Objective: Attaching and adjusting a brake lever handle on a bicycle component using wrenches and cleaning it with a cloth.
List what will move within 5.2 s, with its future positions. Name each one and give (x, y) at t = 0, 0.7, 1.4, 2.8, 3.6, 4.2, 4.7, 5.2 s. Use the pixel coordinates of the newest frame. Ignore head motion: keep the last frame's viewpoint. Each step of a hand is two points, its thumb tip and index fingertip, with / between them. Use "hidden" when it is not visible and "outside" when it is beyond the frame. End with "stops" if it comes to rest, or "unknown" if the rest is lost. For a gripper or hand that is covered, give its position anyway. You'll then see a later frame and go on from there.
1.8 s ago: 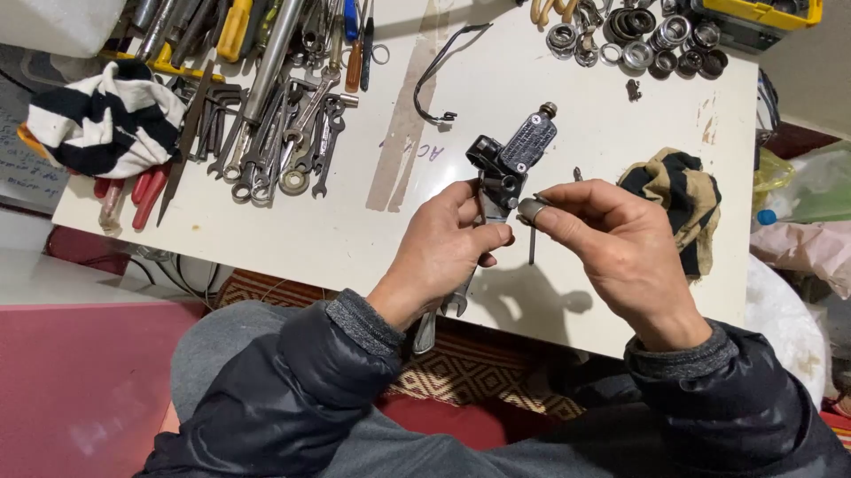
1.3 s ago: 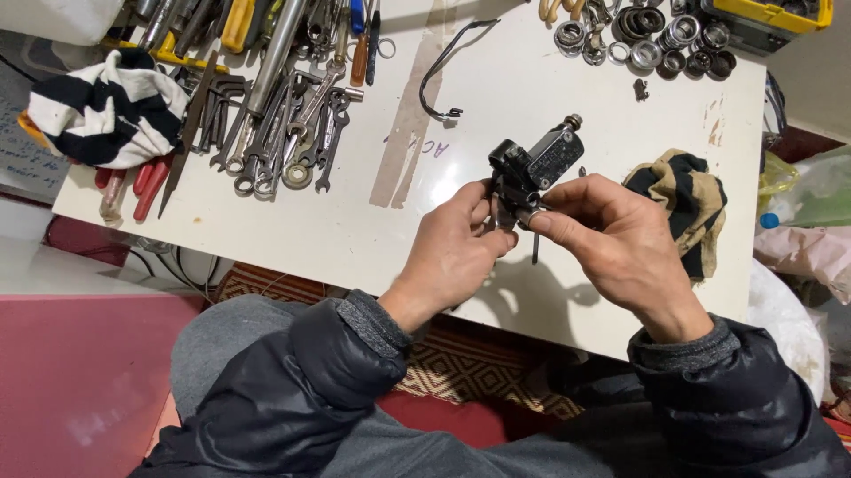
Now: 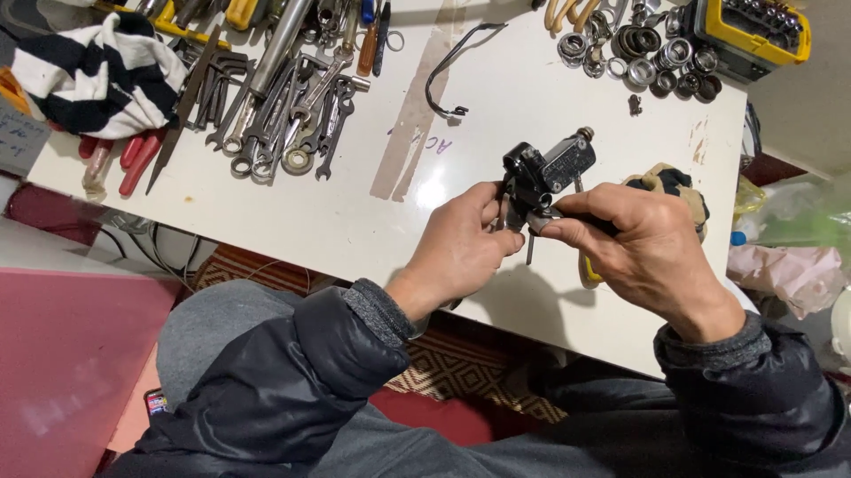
black brake master cylinder with silver lever: (535, 175) (519, 142) (545, 181) (550, 176) (544, 155) (545, 174) (542, 150) (557, 188)
double-ended swivel socket wrench: (549, 219) (554, 236) (569, 223) (552, 223) (561, 212) (546, 218) (566, 219) (602, 237)
left hand: (517, 237)/(527, 204) (515, 208)/(504, 165) (518, 237)/(525, 208) (532, 233)/(535, 204) (532, 219)/(530, 190) (522, 228)/(526, 198) (529, 215)/(527, 183) (516, 240)/(525, 205)
right hand: (547, 234)/(556, 211) (554, 213)/(550, 225) (547, 234)/(570, 219) (548, 225)/(562, 231) (552, 219)/(561, 212) (549, 213)/(556, 224) (572, 212)/(569, 228) (551, 232)/(569, 229)

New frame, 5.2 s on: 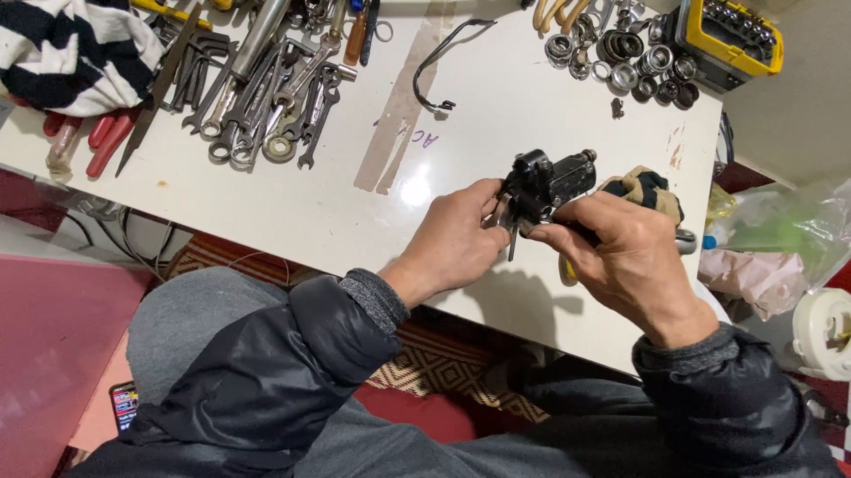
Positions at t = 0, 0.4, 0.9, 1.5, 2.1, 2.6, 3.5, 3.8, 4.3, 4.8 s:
black brake master cylinder with silver lever: (543, 183) (533, 156) (526, 148) (536, 164) (516, 147) (529, 174) (530, 158) (531, 161) (508, 137) (532, 163)
double-ended swivel socket wrench: (585, 232) (535, 218) (538, 211) (531, 215) (537, 214) (529, 217) (530, 210) (531, 208) (516, 241) (538, 212)
left hand: (501, 234)/(511, 199) (507, 212)/(500, 180) (505, 210)/(497, 172) (503, 219)/(508, 159) (499, 210)/(492, 150) (496, 227)/(502, 176) (501, 217)/(506, 160) (493, 215)/(503, 162) (492, 197)/(486, 144) (500, 221)/(508, 168)
right hand: (536, 226)/(553, 223) (535, 200)/(533, 215) (545, 209)/(547, 219) (535, 208)/(540, 220) (538, 217)/(545, 233) (518, 221)/(537, 234) (521, 218)/(536, 227) (529, 212)/(541, 223) (535, 197)/(516, 218) (523, 220)/(541, 222)

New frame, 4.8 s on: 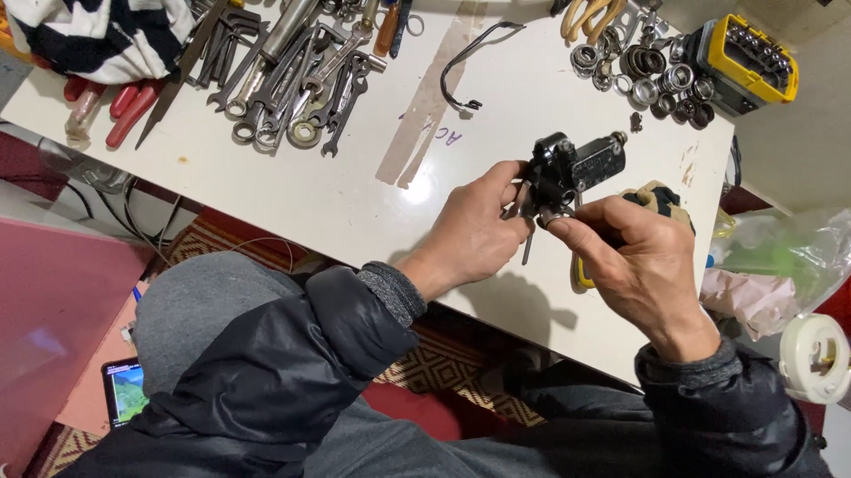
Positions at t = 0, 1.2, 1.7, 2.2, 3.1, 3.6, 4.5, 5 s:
black brake master cylinder with silver lever: (564, 167) (548, 148) (554, 175) (553, 153) (557, 162) (549, 146) (560, 176) (548, 144)
double-ended swivel socket wrench: (565, 216) (559, 212) (570, 222) (528, 249) (557, 210) (527, 246) (555, 220) (528, 244)
left hand: (528, 222)/(537, 171) (525, 209)/(524, 155) (507, 223)/(517, 207) (517, 208)/(522, 158) (518, 214)/(516, 182) (517, 203)/(513, 178) (518, 224)/(522, 198) (520, 211)/(525, 173)
right hand: (550, 223)/(566, 226) (564, 213)/(568, 221) (544, 221)/(562, 230) (561, 192)/(522, 217) (552, 210)/(570, 222) (561, 180)/(520, 208) (550, 224)/(567, 233) (572, 193)/(539, 218)

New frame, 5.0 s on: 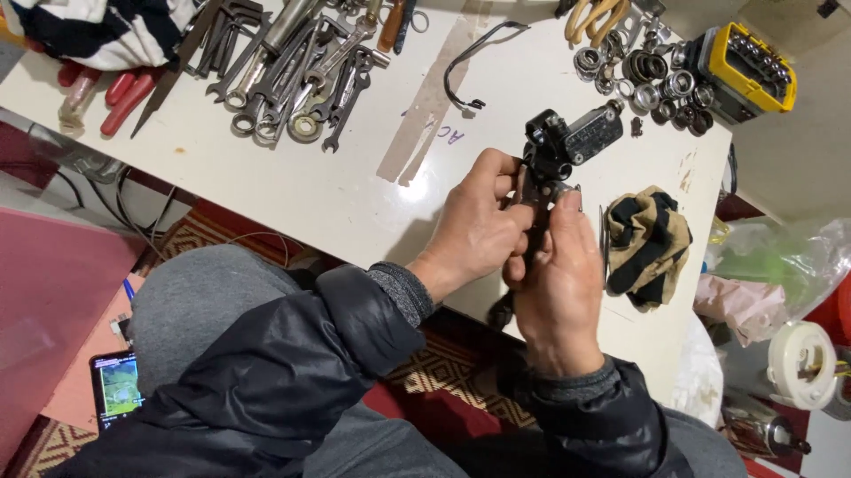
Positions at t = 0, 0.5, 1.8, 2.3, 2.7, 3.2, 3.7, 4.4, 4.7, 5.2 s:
black brake master cylinder with silver lever: (556, 146) (563, 163) (557, 156) (551, 147) (558, 163) (549, 165) (550, 158) (552, 167) stops
double-ended swivel socket wrench: (533, 246) (559, 213) (530, 255) (558, 211) (550, 213) (539, 221) (555, 225) (541, 218) stops
left hand: (526, 212)/(532, 174) (524, 203)/(524, 186) (522, 224)/(526, 186) (524, 214)/(514, 179) (526, 220)/(522, 189) (518, 222)/(512, 190) (521, 214)/(513, 181) (518, 217)/(514, 190) (520, 211)/(513, 192) (515, 218)/(507, 189)
right hand: (579, 195)/(545, 220) (560, 219)/(571, 227) (571, 198)/(530, 225) (564, 209)/(563, 223) (553, 216)/(564, 231) (552, 208)/(546, 232) (564, 218)/(555, 238) (551, 206)/(543, 229) stops

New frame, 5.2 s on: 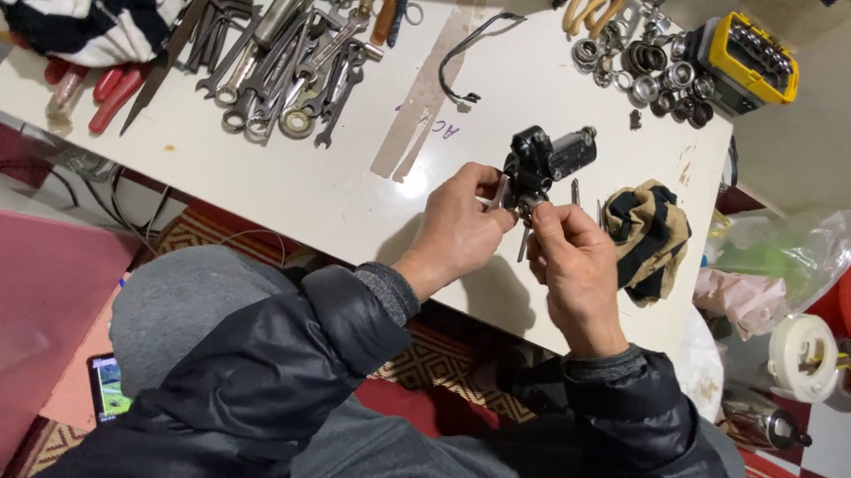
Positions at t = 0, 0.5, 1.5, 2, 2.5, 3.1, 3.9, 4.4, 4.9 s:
black brake master cylinder with silver lever: (540, 159) (521, 130) (511, 118) (521, 125) (519, 122) (498, 139) (501, 155) (486, 153) (474, 153)
double-ended swivel socket wrench: (531, 211) (538, 262) (539, 219) stops
silver open-end wrench: hidden (496, 228) (545, 208) (540, 209) (563, 181) stops
left hand: (508, 212)/(500, 183) (521, 182)/(521, 173) (514, 152)/(513, 157) (518, 164)/(524, 168) (544, 179)/(533, 157) (484, 122)/(495, 145) (500, 143)/(499, 159) (494, 141)/(440, 138) (475, 117)/(491, 125)
right hand: (540, 201)/(530, 227) (484, 241)/(493, 249) (509, 240)/(520, 207) (542, 229)/(548, 206) (487, 249)/(539, 177) (526, 244)/(554, 181) (545, 255)/(552, 191) (532, 255)/(536, 187) (518, 244)/(533, 196)

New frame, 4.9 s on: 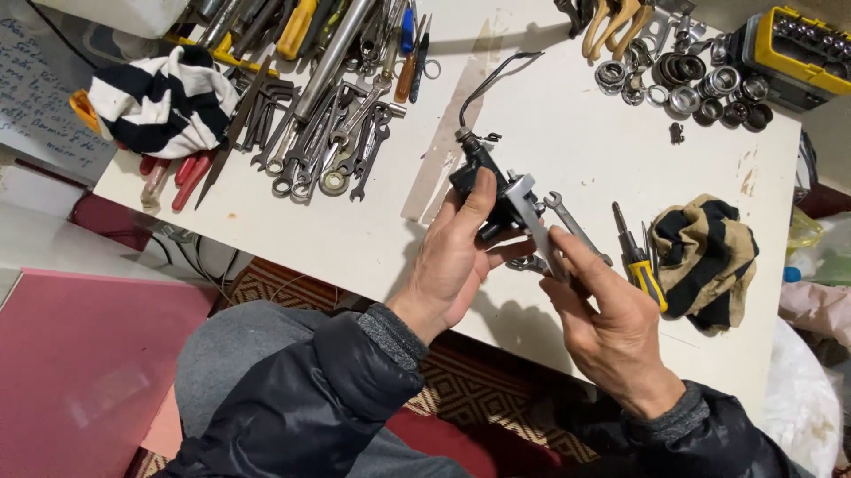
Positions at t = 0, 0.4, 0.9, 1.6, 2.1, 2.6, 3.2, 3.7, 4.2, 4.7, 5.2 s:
black brake master cylinder with silver lever: (495, 202) (483, 197) (471, 204) (467, 202) (462, 191) (482, 172) (517, 177) (570, 197) (585, 188) (587, 197) (594, 198)
short black wire with connectors: (476, 90) (476, 90) (476, 90) (476, 90) (476, 90) (481, 105) (571, 83) (659, 143) (632, 181) (613, 203) (623, 170)
left hand: (485, 175)/(510, 173) (511, 207)/(485, 176) (504, 208)/(485, 191) (446, 179)/(427, 175) (458, 147)/(452, 160) (486, 135)/(478, 156) (550, 204)/(509, 112) (587, 247)/(569, 130) (566, 150)/(593, 169) (574, 151)/(613, 188) (587, 174)/(594, 176)
right hand: (550, 284)/(559, 237) (543, 295)/(545, 241) (535, 298)/(535, 245) (505, 300)/(510, 237) (523, 194)/(522, 179) (511, 161)/(510, 159) (581, 149)/(587, 137) (660, 198)/(658, 177) (652, 198)/(652, 168) (637, 205)/(641, 184) (636, 205)/(644, 198)

